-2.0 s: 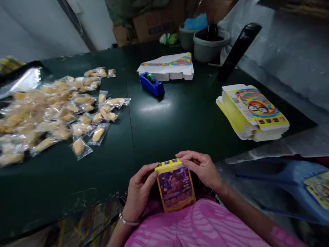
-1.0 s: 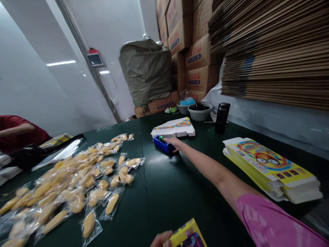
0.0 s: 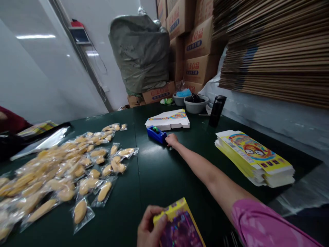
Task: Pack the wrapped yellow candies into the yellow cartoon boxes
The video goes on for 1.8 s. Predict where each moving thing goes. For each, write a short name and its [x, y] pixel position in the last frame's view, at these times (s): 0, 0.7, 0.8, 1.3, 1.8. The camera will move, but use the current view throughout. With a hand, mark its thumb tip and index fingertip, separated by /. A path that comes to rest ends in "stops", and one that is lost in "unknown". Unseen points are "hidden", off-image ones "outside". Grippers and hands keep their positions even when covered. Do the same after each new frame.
yellow cartoon box: [179, 228] [164, 194] [165, 195] [163, 192] [160, 216]
left hand: [163, 211]/[161, 212] [162, 201]/[157, 189] [163, 203]/[159, 191] [171, 205]/[167, 192] [142, 207]/[130, 192]
right hand: [164, 135]/[165, 138] [172, 201]/[175, 206] [173, 198]/[176, 203] [175, 193]/[176, 199] [184, 196]/[186, 188]

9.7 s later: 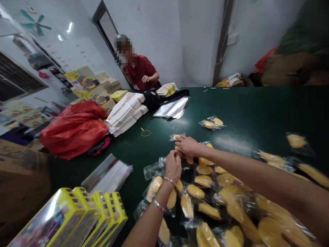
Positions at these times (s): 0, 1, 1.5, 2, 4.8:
pile of wrapped yellow candies: [221, 196] [267, 229] outside hidden hidden
left hand: [178, 158]/[180, 154] [215, 168]/[215, 158] [251, 171]/[238, 160] unknown
right hand: [177, 149]/[177, 148] [257, 161]/[254, 152] unknown

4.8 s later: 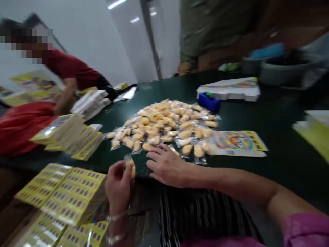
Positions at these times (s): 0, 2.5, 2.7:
left hand: [134, 164]/[129, 162] [200, 146]/[206, 139] [222, 145]/[224, 136]
right hand: [152, 171]/[152, 166] [242, 238]/[234, 230] [246, 181]/[240, 168]

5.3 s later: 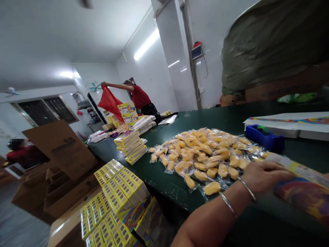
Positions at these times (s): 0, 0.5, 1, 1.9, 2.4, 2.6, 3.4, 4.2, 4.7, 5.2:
yellow cartoon box: hidden [274, 203] [292, 216] outside outside outside outside outside outside [313, 246]

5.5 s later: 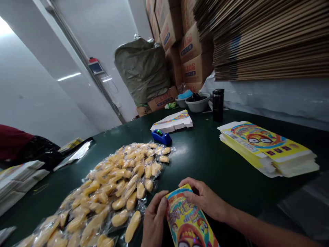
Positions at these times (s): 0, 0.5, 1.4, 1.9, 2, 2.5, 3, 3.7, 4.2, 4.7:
yellow cartoon box: [189, 221] [188, 211] [183, 210] [183, 206] [184, 211] [187, 217] [187, 214] [170, 188] [160, 171] [169, 186]
blue tape dispenser: [161, 137] [161, 137] [161, 137] [167, 136] [178, 137] [186, 138] stops
left hand: [167, 197]/[170, 196] [170, 184]/[173, 185] [166, 182]/[169, 185] [168, 184]/[172, 186] [169, 183]/[173, 186] [172, 185]/[175, 187] [173, 185]/[176, 187] [152, 176]/[152, 170] [161, 195]/[171, 191] [163, 210]/[169, 204]
right hand: [182, 193]/[181, 191] [180, 181]/[180, 180] [178, 165]/[178, 166] [171, 140]/[175, 135] [181, 142]/[186, 135] [187, 129]/[191, 134] [194, 136]/[195, 138] [200, 139]/[204, 144] [178, 177]/[180, 188] [174, 185]/[169, 183]

